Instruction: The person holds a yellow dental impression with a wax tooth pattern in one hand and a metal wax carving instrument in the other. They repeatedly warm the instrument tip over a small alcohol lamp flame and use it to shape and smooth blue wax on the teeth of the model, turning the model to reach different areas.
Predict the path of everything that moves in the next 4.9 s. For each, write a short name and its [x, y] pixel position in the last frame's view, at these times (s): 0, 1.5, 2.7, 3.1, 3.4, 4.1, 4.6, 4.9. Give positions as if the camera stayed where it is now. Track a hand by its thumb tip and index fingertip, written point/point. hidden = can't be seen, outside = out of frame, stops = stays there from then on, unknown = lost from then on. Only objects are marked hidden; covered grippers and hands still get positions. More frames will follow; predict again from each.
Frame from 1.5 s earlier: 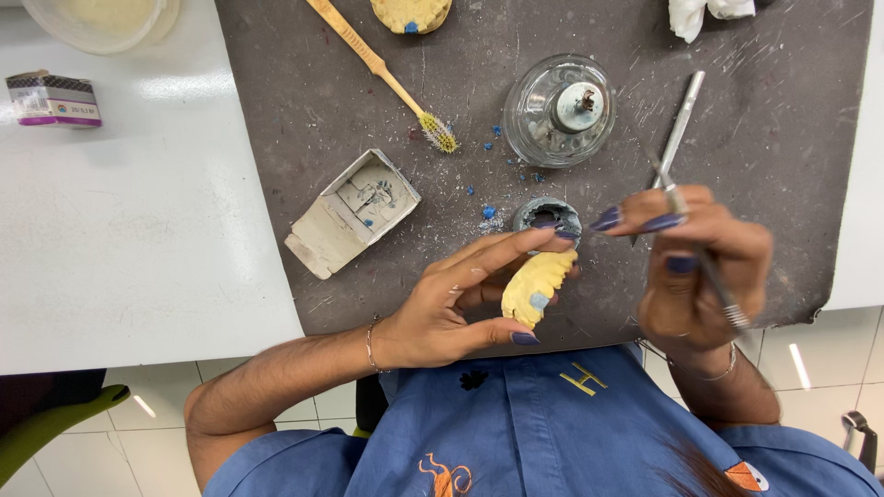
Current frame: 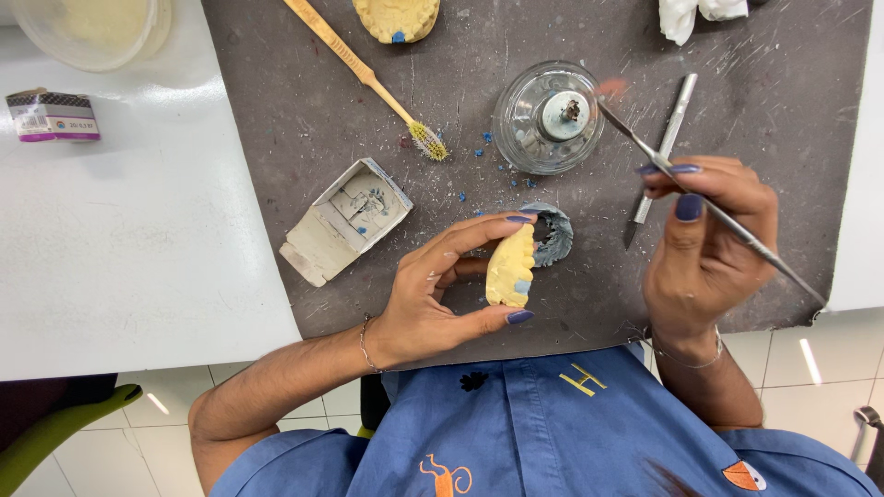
yellow dental model with blue wax tooth: [510, 269] [504, 251] [508, 287] [519, 304] stops
double-ended metal wax carver: [709, 203] [688, 187] [743, 185] [715, 370] [716, 368] [711, 370] [712, 363] [712, 360]
left hand: [514, 314]/[514, 226] [511, 293]/[502, 198] [514, 329]/[521, 245] [522, 347]/[533, 262] stops
right hand: [681, 204]/[690, 184] [667, 195]/[656, 193] [709, 189]/[716, 164] [680, 349]/[678, 351] [663, 351]/[674, 352] [648, 357]/[663, 351] [655, 353]/[672, 341] [656, 339]/[670, 340]

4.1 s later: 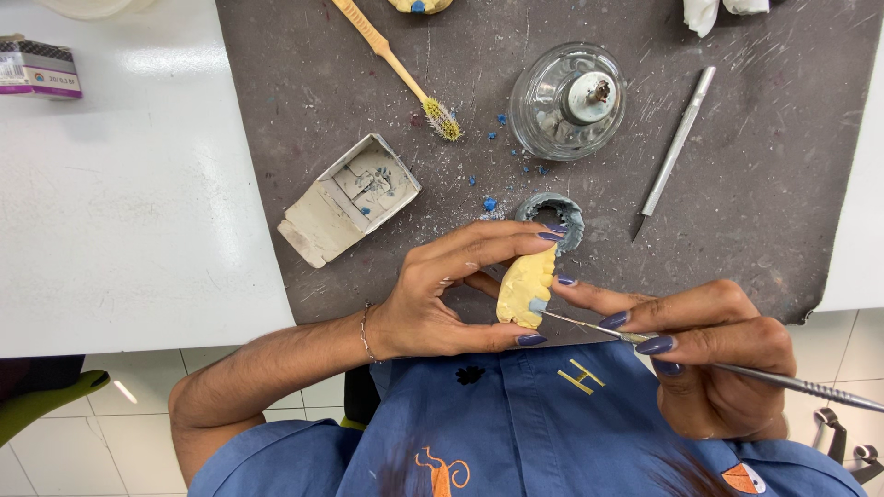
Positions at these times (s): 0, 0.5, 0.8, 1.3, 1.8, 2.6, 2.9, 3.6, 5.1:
yellow dental model with blue wax tooth: [525, 290] [525, 292] [525, 291] [528, 295] [526, 288] [527, 270] stops
double-ended metal wax carver: [717, 363] [718, 356] [718, 354] [715, 345] [719, 339] [722, 312] [722, 308] [723, 300] [723, 310]
left hand: [527, 334]/[542, 245] [526, 337]/[544, 249] [527, 337]/[542, 248] [529, 341]/[544, 248] [529, 332]/[542, 242] [528, 309]/[543, 224] stops
right hand: [653, 349]/[669, 344] [661, 345]/[679, 334] [662, 332]/[678, 333] [694, 343]/[722, 316] [699, 353]/[715, 318] [693, 331]/[702, 283] [687, 324]/[702, 279] [701, 317]/[710, 274] [701, 327]/[712, 285]

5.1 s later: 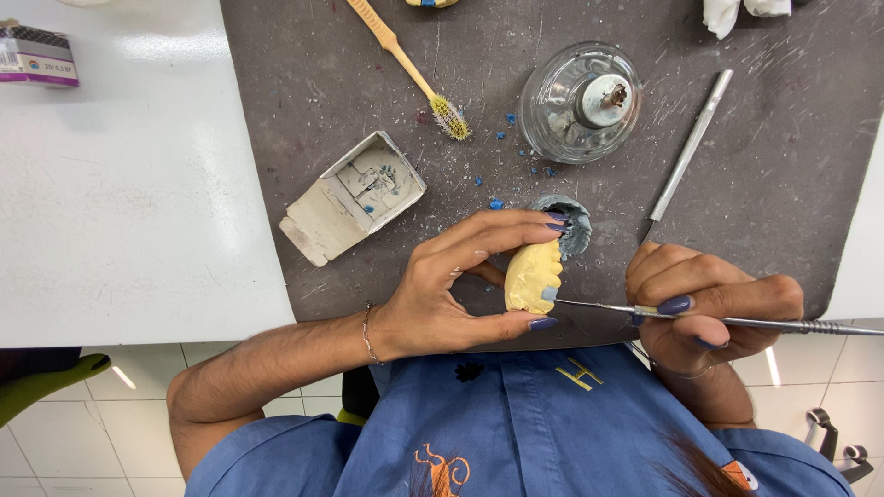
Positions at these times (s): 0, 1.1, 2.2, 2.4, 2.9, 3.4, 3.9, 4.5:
yellow dental model with blue wax tooth: [533, 277] [532, 279] [531, 281] [533, 279] [539, 306] [530, 296] [528, 290] [536, 312]
double-ended metal wax carver: [731, 320] [729, 318] [735, 310] [788, 294] [698, 315] [647, 305] [645, 302] [654, 329]
left hand: [533, 319]/[550, 232] [532, 321]/[550, 231] [531, 324]/[549, 234] [532, 323]/[546, 232] [525, 342]/[566, 278] [515, 324]/[528, 263] [515, 307]/[534, 258] [521, 337]/[542, 290]
right hand: [708, 338]/[720, 295] [707, 336]/[718, 292] [732, 325]/[730, 289] [844, 304]/[796, 282] [687, 355]/[683, 313] [558, 310]/[619, 311] [562, 294]/[617, 307] [559, 316]/[628, 326]

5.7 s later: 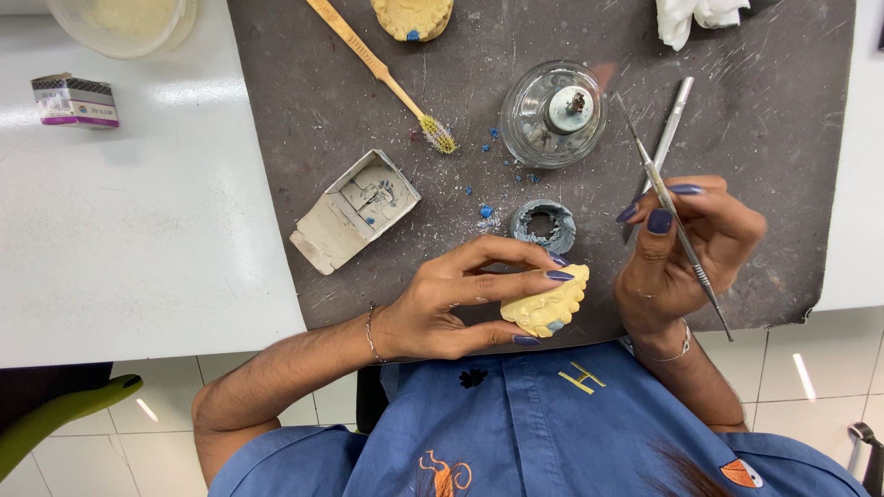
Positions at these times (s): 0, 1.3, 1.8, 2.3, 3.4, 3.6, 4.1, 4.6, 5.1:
yellow dental model with blue wax tooth: [546, 302] [529, 311] [509, 292] [509, 291] [513, 278] [511, 275] [513, 252] stops
double-ended metal wax carver: [674, 217] [695, 228] [695, 196] [693, 194] [726, 154] [721, 162] [704, 288] stops
left hand: [521, 339]/[551, 283] [520, 353]/[540, 275] [497, 341]/[514, 258] [496, 338]/[512, 256] [515, 326]/[517, 247] [516, 320]/[513, 242] [520, 293]/[510, 221] stops
right hand: [668, 219]/[669, 206] [679, 228]/[674, 212] [679, 195]/[656, 199] [673, 189]/[654, 196] [700, 160]/[700, 144] [704, 181]/[704, 164] [683, 293]/[717, 275] [668, 291]/[701, 274] [668, 291]/[702, 275]

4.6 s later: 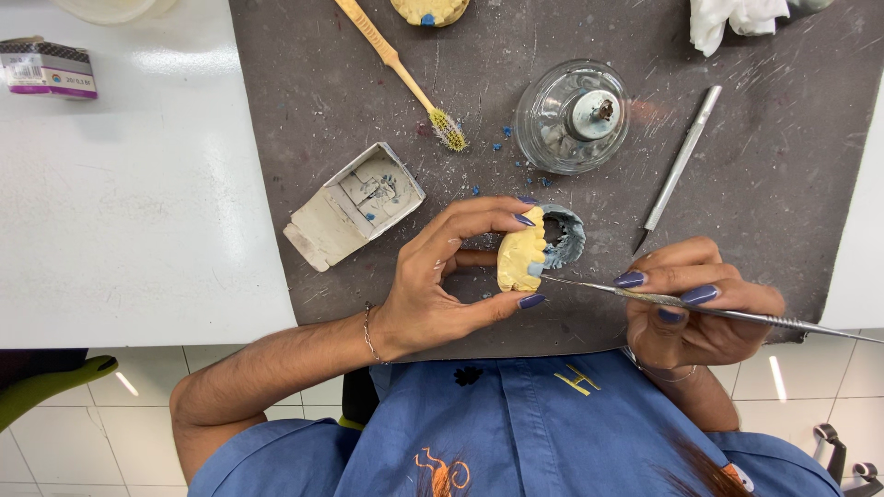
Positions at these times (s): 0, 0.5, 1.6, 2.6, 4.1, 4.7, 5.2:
double-ended metal wax carver: [707, 308] [707, 307] [706, 306] [708, 304] [710, 304] [707, 309] [820, 290]
right hand: [673, 306]/[708, 292] [673, 307]/[710, 293] [676, 301]/[711, 292] [679, 300]/[714, 291] [681, 303]/[710, 292] [673, 307]/[708, 294] [801, 305]/[832, 287]

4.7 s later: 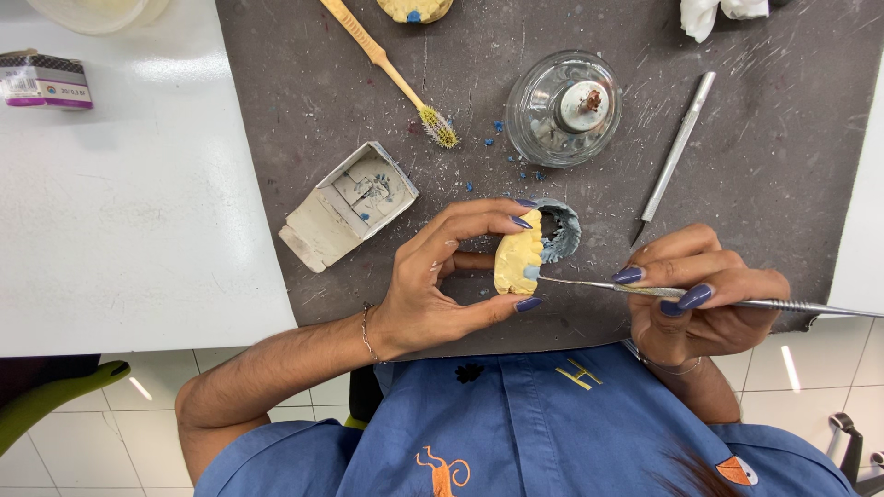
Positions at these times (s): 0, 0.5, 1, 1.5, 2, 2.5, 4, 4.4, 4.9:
yellow dental model with blue wax tooth: [518, 257] [519, 259] [496, 261] [526, 275] [543, 294] [542, 297] [539, 278] [536, 268] [519, 274]
double-ended metal wax carver: [707, 298] [824, 276] [695, 292] [637, 298] [662, 298] [660, 299] [672, 260] [670, 257] [618, 274]
left hand: [522, 297]/[521, 223] [523, 302]/[520, 227] [525, 307]/[486, 219] [514, 321]/[518, 234] [520, 331]/[518, 295] [519, 340]/[518, 299] [511, 316]/[518, 317] [506, 310]/[514, 315] [518, 319]/[532, 326]
right hand: [673, 298]/[708, 284] [805, 292]/[836, 273] [704, 323]/[678, 295] [554, 297]/[617, 312] [574, 291]/[648, 290] [569, 304]/[629, 297] [653, 267]/[667, 243] [646, 258]/[657, 234] [596, 276]/[587, 260]

